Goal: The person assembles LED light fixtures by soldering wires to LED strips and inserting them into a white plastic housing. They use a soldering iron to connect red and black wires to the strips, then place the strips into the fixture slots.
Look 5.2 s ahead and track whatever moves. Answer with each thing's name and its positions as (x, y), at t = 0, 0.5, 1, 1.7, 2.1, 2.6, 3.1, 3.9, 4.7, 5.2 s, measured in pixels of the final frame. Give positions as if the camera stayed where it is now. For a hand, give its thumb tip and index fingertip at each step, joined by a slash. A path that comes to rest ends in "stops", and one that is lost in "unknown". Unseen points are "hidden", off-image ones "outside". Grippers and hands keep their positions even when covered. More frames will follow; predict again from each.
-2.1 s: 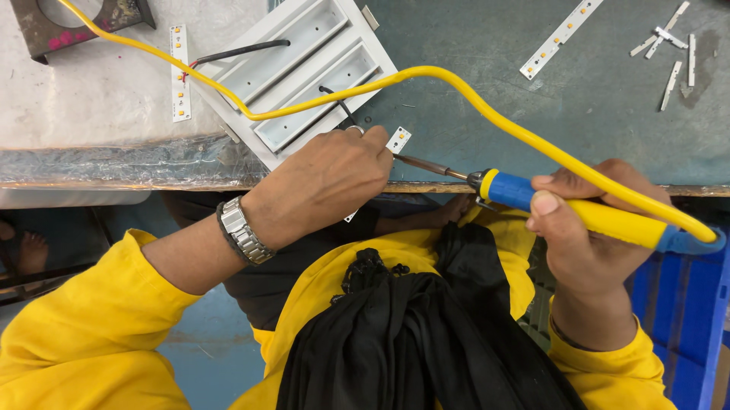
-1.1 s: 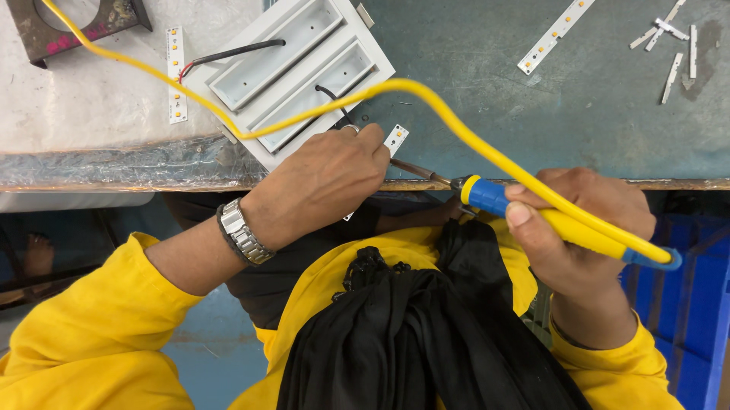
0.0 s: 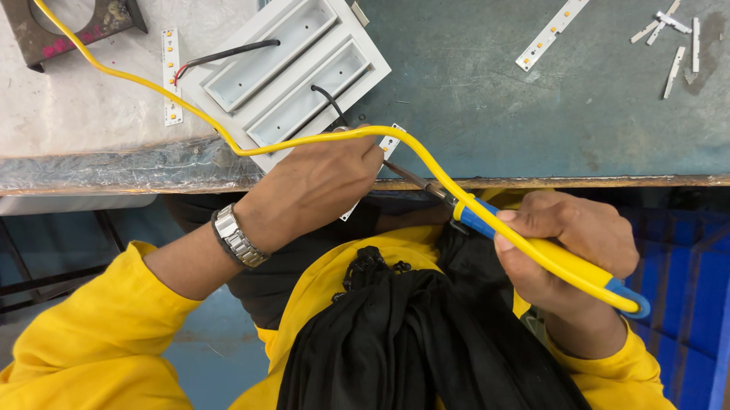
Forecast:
yellow and blue soldering iron: (508, 233) (524, 222) (517, 223) (523, 225) (518, 227) (515, 225) (511, 227) (536, 219) outside hidden
white LED strip: (372, 172) (375, 171) (374, 169) (377, 169) (376, 168) (374, 168) (373, 167) (377, 164) (349, 168) (322, 164)
black cable with red and black leads: (340, 112) (340, 110) (340, 108) (342, 106) (339, 106) (338, 106) (336, 104) (339, 102) (324, 94) (301, 87)
left hand: (356, 169)/(358, 163) (358, 169)/(358, 166) (365, 170)/(360, 165) (359, 170)/(357, 170) (358, 172)/(359, 167) (355, 174)/(355, 170) (354, 173)/(353, 170) (359, 171)/(357, 167) (338, 169)/(332, 163) (303, 164)/(305, 157)
right hand: (504, 224)/(523, 226) (527, 216)/(549, 228) (518, 215)/(541, 227) (529, 219)/(548, 219) (522, 218)/(541, 219) (517, 218)/(536, 215) (513, 223)/(532, 215) (538, 217)/(556, 206) (318, 9)/outside unknown

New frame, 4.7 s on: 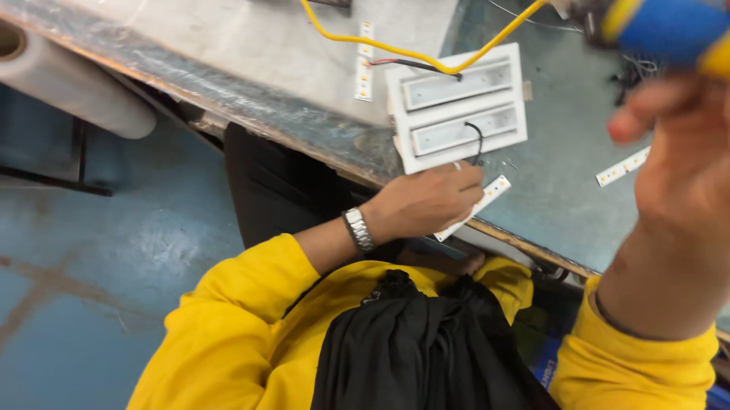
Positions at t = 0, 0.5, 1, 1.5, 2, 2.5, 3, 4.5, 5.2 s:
white two-slot light housing: (459, 110) (459, 110) (459, 110) (459, 110) (459, 110) (465, 113) (469, 128) (447, 133) (426, 124)
white LED strip: (473, 207) (457, 196) (453, 198) (473, 212) (503, 223) (486, 218) (490, 226) (400, 241) (393, 235)
white LED strip: (365, 60) (365, 60) (365, 60) (365, 60) (365, 60) (365, 60) (378, 83) (603, 126) (517, 155)
black cable with red and black leads: (415, 64) (415, 64) (415, 64) (415, 64) (415, 64) (427, 76) (426, 93) (514, 126) (470, 143)
black cable with red and black leads: (480, 146) (470, 134) (456, 144) (472, 152) (507, 177) (493, 170) (504, 178) (449, 196) (430, 181)
left hand: (466, 205)/(463, 198) (450, 190)/(451, 185) (434, 198)/(440, 191) (452, 207)/(481, 192) (467, 184)/(473, 102) (452, 182)/(464, 86) (467, 187)/(470, 128) (402, 167)/(443, 119) (397, 70)/(445, 85)

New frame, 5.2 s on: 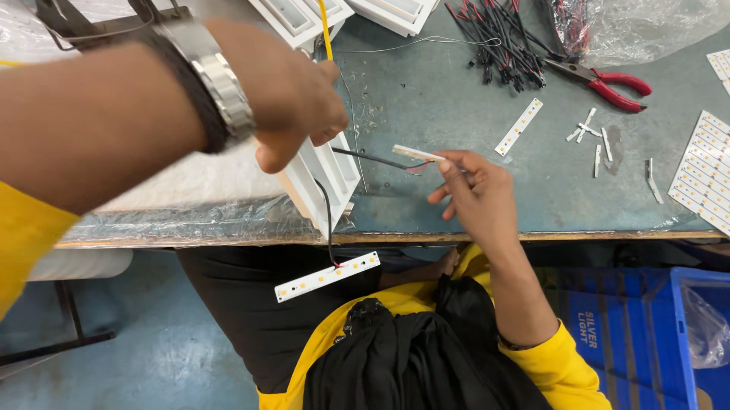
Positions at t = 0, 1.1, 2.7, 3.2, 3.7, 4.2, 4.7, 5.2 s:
yellow and blue soldering iron: hidden hidden hidden (581, 3) (501, 93) (476, 110) (468, 113) (461, 109)
white two-slot light housing: (319, 171) (308, 121) stops
white LED strip: (327, 277) hidden (257, 224) stops
white LED strip: (422, 155) (414, 201) (253, 140) (287, 133) (296, 138) (308, 141) stops
black cable with red and black leads: (382, 161) (380, 172) (325, 141) (348, 135) (354, 121) stops
left hand: (252, 153)/(311, 138) (351, 187)/(370, 162) (277, 155)/(279, 148) (304, 146)/(293, 133) (306, 145)/(304, 134) (316, 149)/(316, 139) stops
right hand: (442, 164)/(433, 156) (412, 211)/(411, 223) unknown

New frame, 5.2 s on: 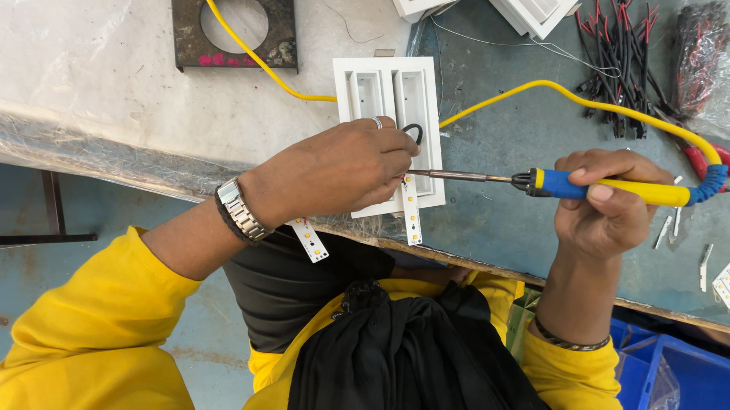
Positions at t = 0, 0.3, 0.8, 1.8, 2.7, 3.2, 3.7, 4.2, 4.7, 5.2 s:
yellow and blue soldering iron: (565, 184) (565, 189) (563, 189) (576, 205) (560, 209) (557, 210) (610, 134) (502, 86) (402, 42) (309, 1)
left hand: (397, 182)/(399, 165) (395, 185)/(396, 171) (397, 183)/(396, 172) (392, 184)/(407, 159) (388, 180)/(408, 151) (389, 180)/(404, 152) (389, 189)/(397, 166) (391, 188)/(388, 172) (391, 189)/(389, 173) (403, 195)/(407, 172)
right hand: (605, 195)/(582, 186) (601, 204)/(584, 184) (601, 206)/(581, 184) (623, 222)/(604, 208) (590, 231)/(577, 212) (585, 240)/(572, 219) (661, 159)/(633, 144) unknown

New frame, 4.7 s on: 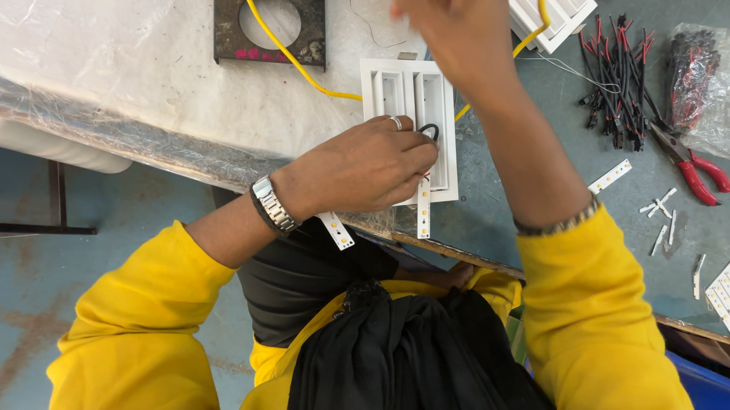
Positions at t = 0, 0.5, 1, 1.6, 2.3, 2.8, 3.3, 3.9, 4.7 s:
yellow and blue soldering iron: (439, 46) (355, 7) stops
white two-slot light housing: (408, 131) (408, 131) (408, 131) (408, 131) (408, 131) (408, 131) (415, 156) (432, 214) (383, 231)
white LED strip: (332, 223) (332, 223) (332, 223) (332, 223) (332, 223) (332, 223) (332, 223) (321, 276) (286, 315)
white LED strip: (424, 195) (427, 198) (548, 194) (566, 190) (564, 207) stops
black cable with red and black leads: (435, 129) (442, 137) (453, 167) (484, 194) (456, 212) (483, 209) (448, 219) (443, 278) (554, 255)
black cable with red and black leads: hidden hidden hidden hidden hidden (363, 175) (365, 182) (377, 245) (344, 274)
left hand: (415, 180)/(414, 164) (426, 185)/(431, 164) (447, 208)/(455, 183) (483, 206)/(481, 191) (471, 232)/(463, 211) (364, 152)/(319, 153) (418, 138)/(358, 164) (419, 199)/(404, 220) (364, 218)/(369, 214)
right hand: (401, 11)/(404, 7) (435, 230)/(472, 161) (538, 233)/(574, 187) (555, 206)/(583, 177) (486, 230)/(498, 227) (502, 246)/(505, 242) (500, 214)/(490, 197) (470, 231)/(466, 192) (601, 314)/(600, 307)

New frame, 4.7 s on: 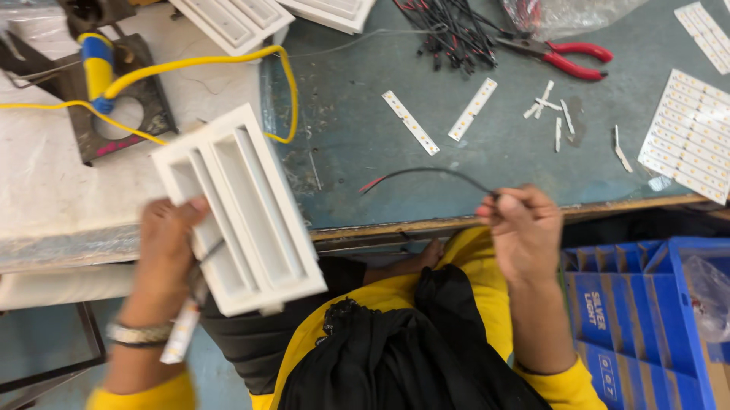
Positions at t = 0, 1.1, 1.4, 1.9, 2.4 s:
white two-slot light housing: (237, 211) hidden hidden (225, 163) (225, 163)
black cable with red and black leads: (433, 170) (366, 247) (390, 292) (421, 295) (426, 281)
black cable with red and black leads: (205, 260) hidden hidden (178, 180) (178, 180)
left hand: (205, 204)/(226, 203) (355, 266)/(362, 252) (374, 286)/(380, 284) (408, 300)/(415, 293) (415, 288)/(417, 278)
right hand: (499, 202)/(498, 197) (388, 275)/(399, 276) (409, 299)/(402, 268) (440, 299)/(433, 289) (436, 285)/(434, 264)

